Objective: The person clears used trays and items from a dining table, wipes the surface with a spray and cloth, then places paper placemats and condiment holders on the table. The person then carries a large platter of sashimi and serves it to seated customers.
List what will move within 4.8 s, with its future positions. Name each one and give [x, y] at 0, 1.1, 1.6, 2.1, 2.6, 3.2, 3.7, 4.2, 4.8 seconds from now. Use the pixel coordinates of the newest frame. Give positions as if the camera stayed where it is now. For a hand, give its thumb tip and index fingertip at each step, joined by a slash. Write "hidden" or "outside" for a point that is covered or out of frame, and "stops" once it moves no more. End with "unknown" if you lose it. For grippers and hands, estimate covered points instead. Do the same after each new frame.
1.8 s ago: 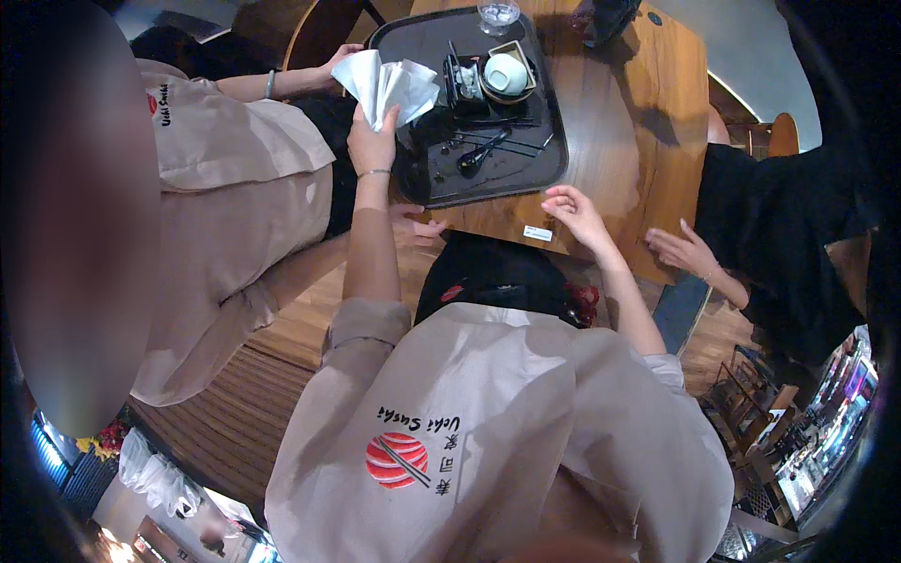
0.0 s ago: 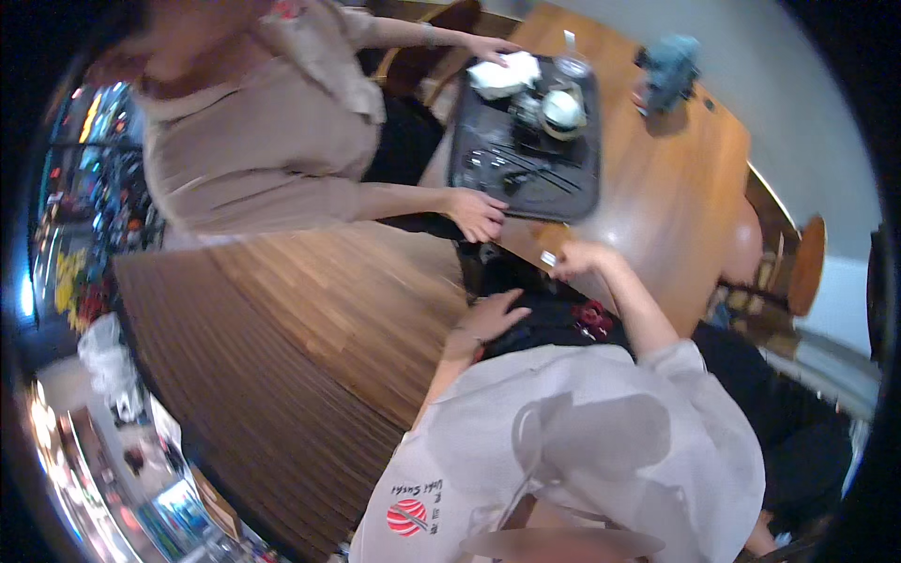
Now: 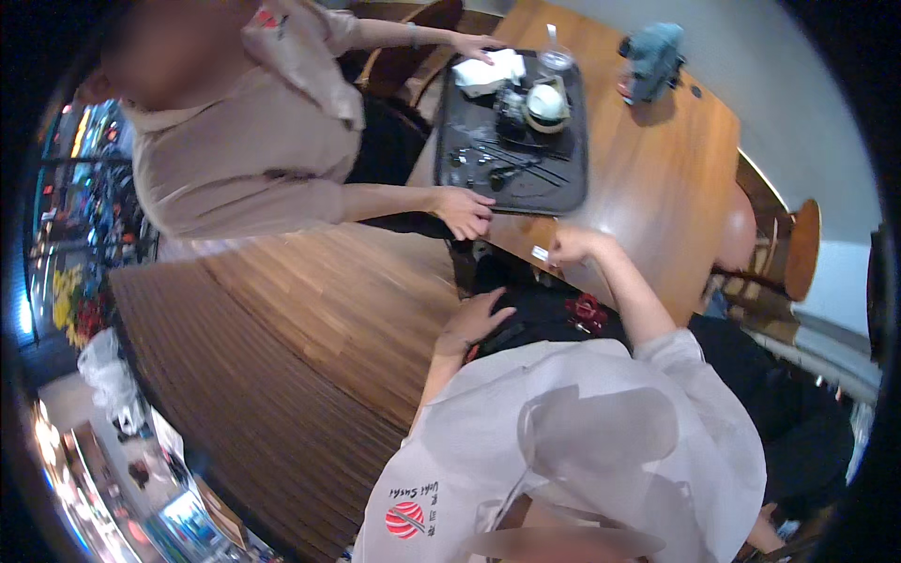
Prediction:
blue cleaning cloth: [653, 58] [670, 63] [707, 60] [740, 108] [675, 138] [652, 60] [717, 100] [562, 108] [521, 157]
clear spray bottle: [628, 86] [650, 81] [678, 73] [703, 123] [687, 137] [671, 136] [693, 153] [723, 185] [710, 242]
left hand: [513, 310]/[502, 288] [526, 242]/[526, 236] [576, 210]/[574, 206] [701, 170]/[676, 129] [642, 129]/[632, 133] [603, 80]/[590, 80] [656, 114]/[648, 117] [510, 97]/[487, 105] [439, 114]/[422, 127]
right hand: [551, 262]/[560, 260] [680, 48]/[689, 33] [736, 40]/[736, 39] [750, 84]/[751, 81] [686, 122]/[681, 111] [662, 118]/[664, 98] [709, 109]/[711, 108] [738, 157]/[736, 147] [701, 197]/[703, 190]

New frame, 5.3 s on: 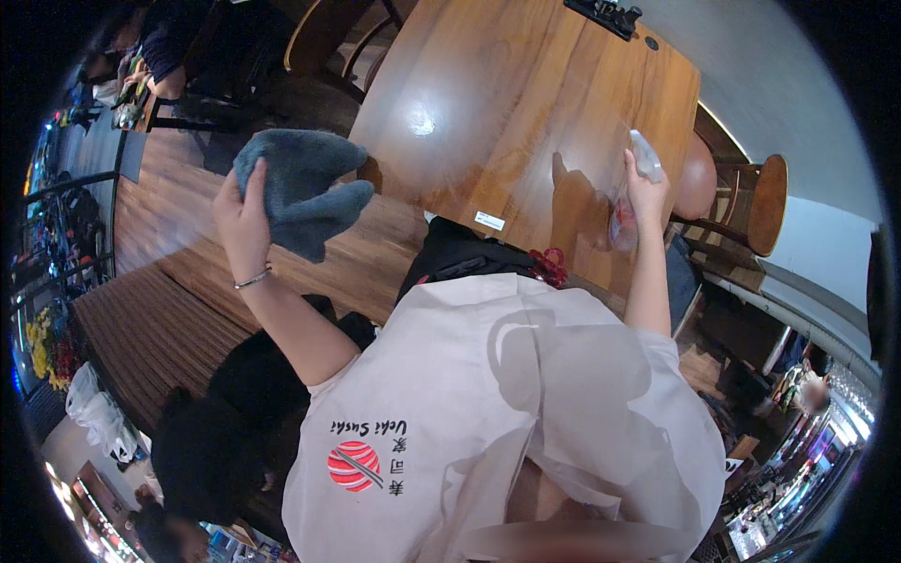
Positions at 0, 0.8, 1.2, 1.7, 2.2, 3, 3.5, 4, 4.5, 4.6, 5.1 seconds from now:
blue cleaning cloth: [303, 186] [529, 164] [535, 156] [568, 174] [558, 67] [538, 27] [511, 7] [461, 58] [430, 139] [431, 143] [436, 147]
clear spray bottle: [632, 197] [643, 215] [437, 191] [343, 234] [286, 182] [265, 188] [265, 206] [261, 221] [252, 227] [247, 224] [229, 221]
left hand: [260, 160]/[265, 153] [476, 191]/[472, 147] [467, 231]/[436, 165] [386, 247]/[329, 218] [314, 193]/[284, 168] [291, 189]/[259, 178] [287, 206]/[256, 199] [288, 222]/[254, 211] [279, 235]/[241, 215] [274, 232]/[236, 210] [249, 225]/[224, 209]
right hand: [626, 151]/[636, 147] [637, 179]/[644, 167] [438, 205]/[432, 138] [571, 174]/[585, 149] [523, 48]/[566, 40] [525, 14]/[536, 1] outside [438, 52]/[446, 33] [408, 143]/[412, 116] [408, 151]/[413, 125] [405, 156]/[415, 133]

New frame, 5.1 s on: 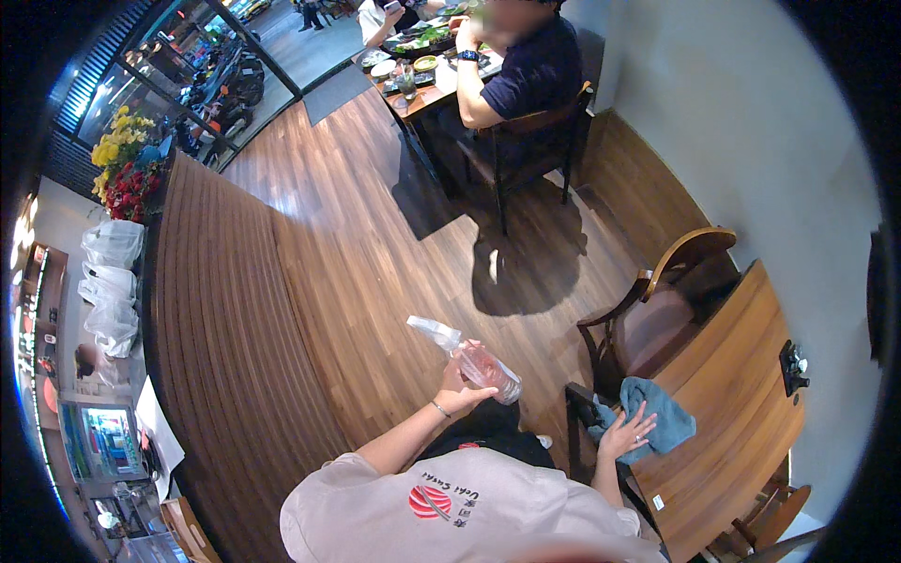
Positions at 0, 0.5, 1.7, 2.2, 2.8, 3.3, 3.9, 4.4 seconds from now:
blue cleaning cloth: [645, 419] [640, 418] [645, 421] [648, 416] [651, 445] [708, 501] [694, 434] [754, 420]
clear spray bottle: [474, 363] [471, 357] [459, 361] [442, 362] [535, 364] [603, 397] [674, 407] [664, 407]
left hand: [498, 393]/[476, 345] [493, 384]/[471, 337] [484, 386]/[458, 342] [472, 388]/[442, 341] [547, 404]/[544, 348] [606, 427]/[604, 373] [679, 431]/[669, 376] [671, 431]/[656, 379]
right hand: [625, 413]/[646, 403] [618, 417]/[639, 403] [647, 411]/[665, 409] [641, 395]/[665, 400] [654, 442]/[673, 442] [725, 491]/[728, 505] [668, 450]/[683, 430] [759, 398]/[770, 406]

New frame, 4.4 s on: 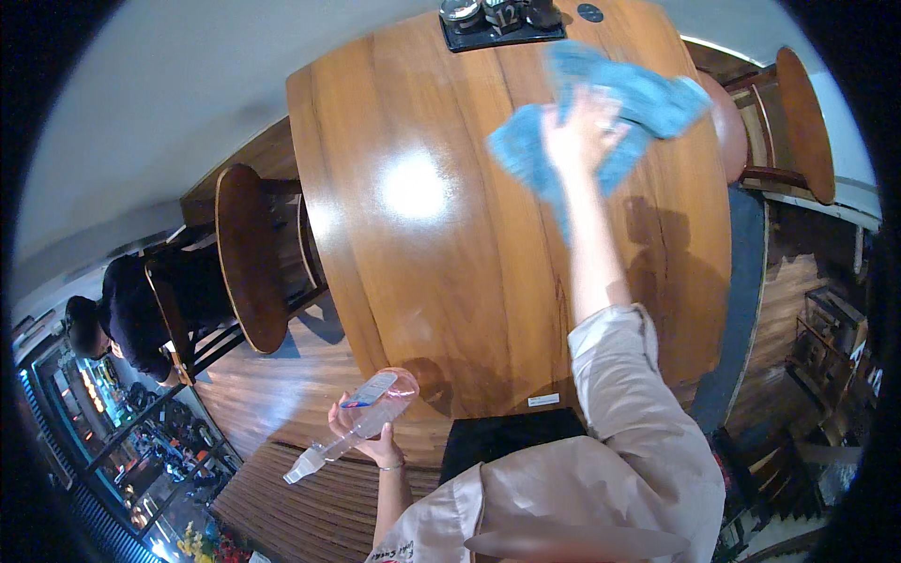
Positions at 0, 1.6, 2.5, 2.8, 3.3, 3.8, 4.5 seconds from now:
blue cleaning cloth: [594, 124] [699, 145] [417, 275] [393, 190] [427, 358] [419, 342] outside
clear spray bottle: [362, 415] [353, 442] [321, 469] [338, 478] [344, 488] [374, 500] [406, 519]
left hand: [391, 424]/[332, 405] [396, 445]/[323, 425] [334, 474]/[300, 460] [352, 479]/[314, 468] [354, 486]/[319, 480] [386, 497]/[362, 502] [401, 524]/[398, 518]
right hand: [550, 108]/[585, 85] [711, 120]/[722, 106] [373, 294]/[373, 244] [326, 163]/[339, 116] [426, 400]/[403, 386] [395, 340]/[396, 353] outside/[369, 561]

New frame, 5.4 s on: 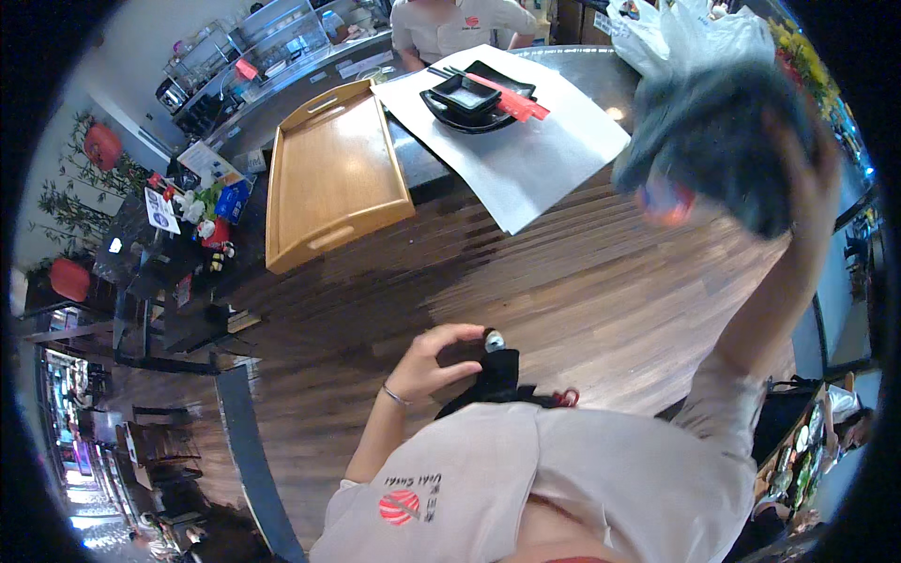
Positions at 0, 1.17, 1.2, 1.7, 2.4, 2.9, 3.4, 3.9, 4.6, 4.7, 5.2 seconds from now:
blue cleaning cloth: [718, 138] [617, 30] [617, 30] [617, 30] [617, 30] [617, 30] [617, 30] [617, 30] [617, 30] [617, 30] hidden
clear spray bottle: [667, 194] [615, 62] [615, 62] [615, 62] [615, 62] [615, 62] [615, 62] [615, 62] [615, 62] [615, 62] hidden
white paper placemat: [510, 141] [510, 141] [505, 127] [497, 135] [491, 136] [472, 113] [427, 130] [414, 211] [428, 492] [429, 544] outside
white paper placemat: [512, 149] [512, 149] [506, 144] [500, 147] [497, 152] [478, 160] [423, 157] [411, 234] [429, 481] [432, 526] [435, 560]
left hand: [478, 367]/[478, 333] [481, 204]/[475, 218] [488, 203]/[481, 217] [489, 172]/[487, 181] [478, 156]/[478, 174] [483, 186]/[467, 211] [362, 327]/[347, 344] [393, 439]/[389, 456] [428, 557]/outside outside outside
right hand: [772, 124]/[777, 98] [535, 80]/[526, 81] [528, 79]/[521, 87] [518, 86]/[504, 87] [525, 91]/[506, 88] [525, 89]/[508, 86] [523, 85]/[508, 83] [517, 83]/[504, 82] [535, 46]/[521, 38] [482, 161]/[473, 165] [395, 494]/[405, 494]

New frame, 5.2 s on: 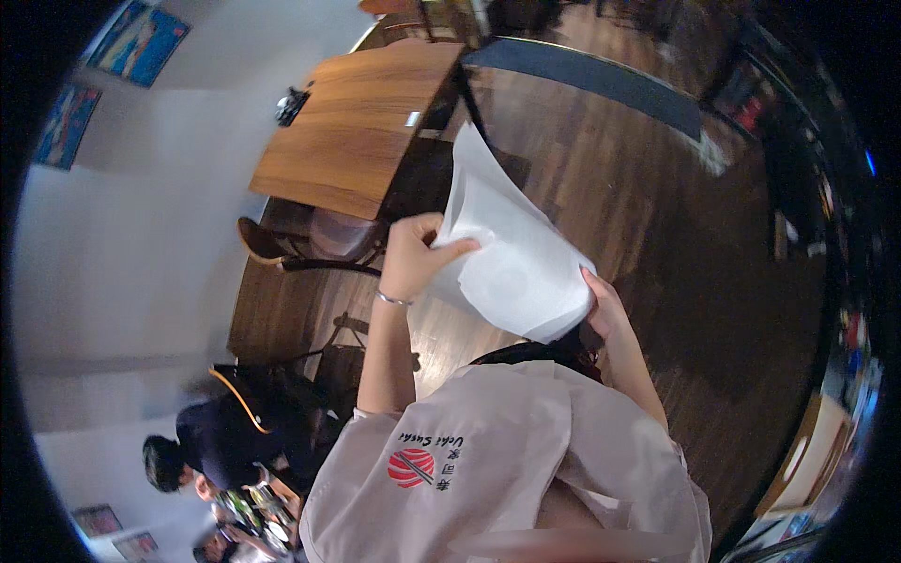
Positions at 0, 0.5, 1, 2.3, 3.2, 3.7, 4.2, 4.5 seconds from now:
white paper placemat: [512, 253] [442, 216] [287, 131] [343, 187] [343, 186] [342, 185] [325, 176] [291, 154]
white paper placemat: [493, 256] [443, 249] [320, 301] [325, 260] [309, 266] [318, 273] [281, 257] [228, 169]
left hand: [476, 245]/[457, 246] [353, 250]/[366, 275] [251, 356]/[258, 358] [264, 321]/[275, 328] [257, 328]/[265, 329] [260, 339]/[270, 338] [245, 288]/[248, 293] [236, 177]/[231, 188]
right hand: [586, 270]/[572, 269] [468, 143]/[463, 145] [285, 63]/[275, 62] [362, 152]/[368, 149] [362, 151]/[367, 147] [361, 150]/[366, 145] [361, 143]/[349, 141] [303, 139]/[284, 124]

